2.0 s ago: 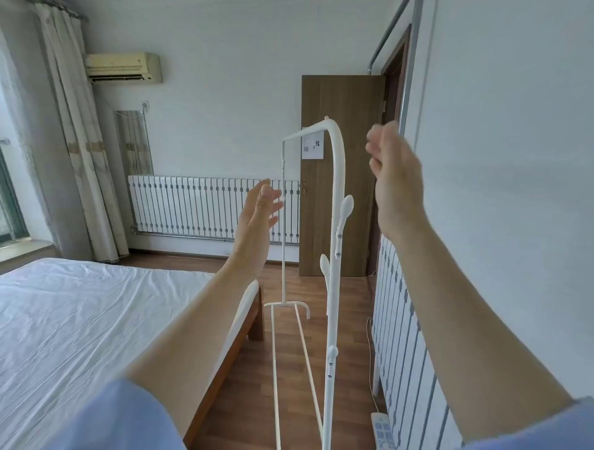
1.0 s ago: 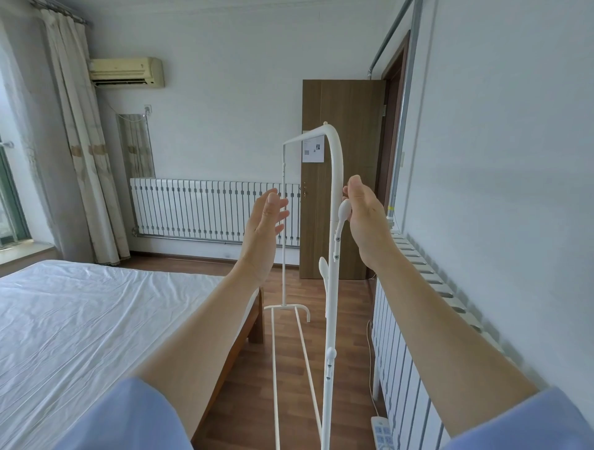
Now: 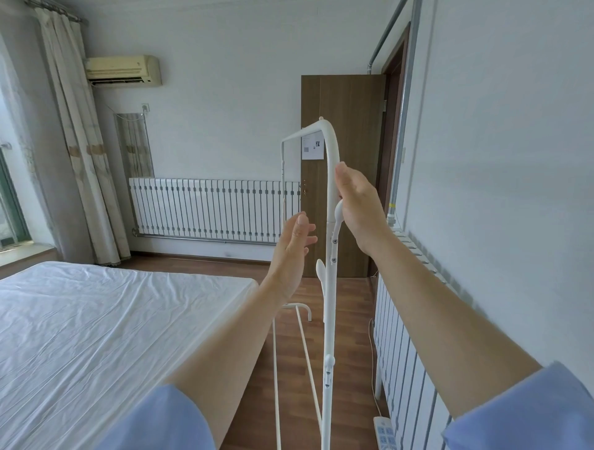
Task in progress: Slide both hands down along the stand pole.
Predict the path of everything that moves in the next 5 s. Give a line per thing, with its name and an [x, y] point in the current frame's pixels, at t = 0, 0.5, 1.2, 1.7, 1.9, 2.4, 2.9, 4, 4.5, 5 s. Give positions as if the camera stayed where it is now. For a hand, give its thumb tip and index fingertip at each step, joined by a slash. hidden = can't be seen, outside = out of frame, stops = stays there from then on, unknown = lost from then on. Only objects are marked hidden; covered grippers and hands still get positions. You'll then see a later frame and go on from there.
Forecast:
white metal clothes rack: [330, 281] [331, 277] [328, 269] [323, 265] [319, 261] [312, 247] [303, 232] [322, 215] [319, 216] [322, 224]
left hand: [304, 214]/[311, 210] [328, 234]/[343, 250] [329, 238]/[340, 265] [323, 230]/[333, 259] [319, 225]/[328, 251] [312, 214]/[321, 238] [303, 203]/[309, 224] [323, 191]/[326, 208] [323, 195]/[323, 208] [324, 205]/[324, 212]
right hand: [338, 164]/[327, 170] [323, 170]/[326, 165] [323, 164]/[316, 165] [310, 169]/[313, 167] [306, 168]/[308, 163] [300, 166]/[309, 157] [295, 172]/[295, 161] [314, 156]/[315, 160] [313, 162]/[312, 162] [314, 164]/[315, 163]

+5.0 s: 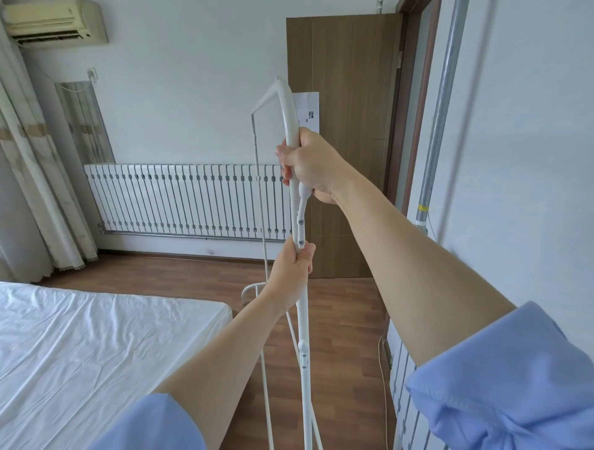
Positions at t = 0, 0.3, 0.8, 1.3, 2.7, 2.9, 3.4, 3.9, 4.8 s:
white metal clothes rack: [303, 288] [304, 308] [305, 296] [289, 262] [291, 204] [288, 200] [286, 192] [289, 183] [274, 176]
left hand: [308, 242]/[309, 256] [308, 248]/[305, 264] [309, 236]/[309, 250] [294, 217]/[294, 227] [289, 182]/[288, 188] [286, 178]/[286, 184] [283, 173]/[284, 177] [284, 168]/[284, 173] [268, 163]/[268, 168]
right hand: [280, 150]/[281, 149] [277, 154]/[281, 151] [280, 153]/[287, 149] [270, 146]/[271, 144] [275, 139]/[278, 135] [272, 138]/[275, 134] [271, 136]/[275, 133] [273, 135]/[277, 132] [260, 134]/[262, 132]

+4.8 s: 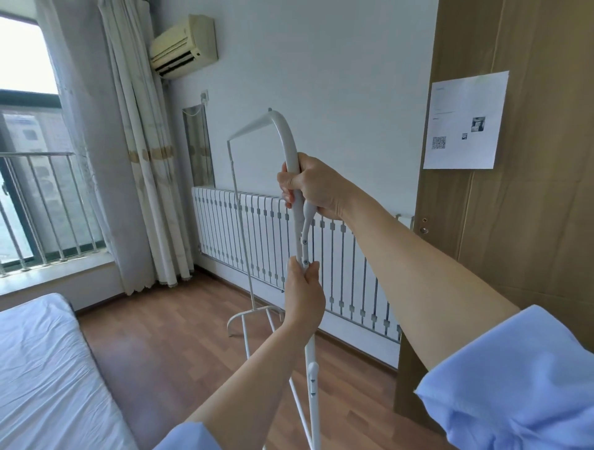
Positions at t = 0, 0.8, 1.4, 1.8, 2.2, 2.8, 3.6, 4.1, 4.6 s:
white metal clothes rack: [308, 315] [333, 258] [331, 234] [325, 227] [325, 217] [317, 208] [295, 201] [289, 198] [288, 196]
left hand: [309, 262]/[308, 274] [329, 224]/[332, 230] [328, 209]/[329, 215] [322, 202]/[322, 207] [320, 197]/[323, 200] [312, 190]/[314, 193] [291, 185]/[293, 189] [286, 183]/[287, 185] [283, 181]/[285, 184]
right hand: [281, 182]/[286, 176] [314, 169]/[319, 164] [315, 164]/[319, 161] [311, 163]/[313, 159] [311, 161]/[312, 157] [303, 159]/[305, 157] [284, 158]/[282, 155] [280, 158]/[278, 155] [278, 157]/[276, 155]

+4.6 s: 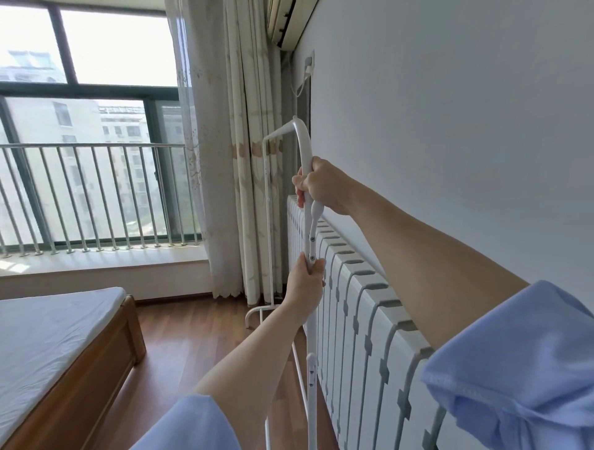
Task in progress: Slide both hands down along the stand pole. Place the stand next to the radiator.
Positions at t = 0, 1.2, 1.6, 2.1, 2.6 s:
white metal clothes rack: [312, 313] [315, 298] [318, 290] stops
left hand: [319, 257]/[319, 268] [326, 256]/[317, 259] [296, 225]/[299, 229] [292, 213]/[296, 216] [268, 184]/[279, 194]
right hand: [299, 183]/[296, 174] [304, 165]/[298, 177] [330, 160]/[305, 169] [330, 171]/[306, 193] [342, 161]/[321, 177]

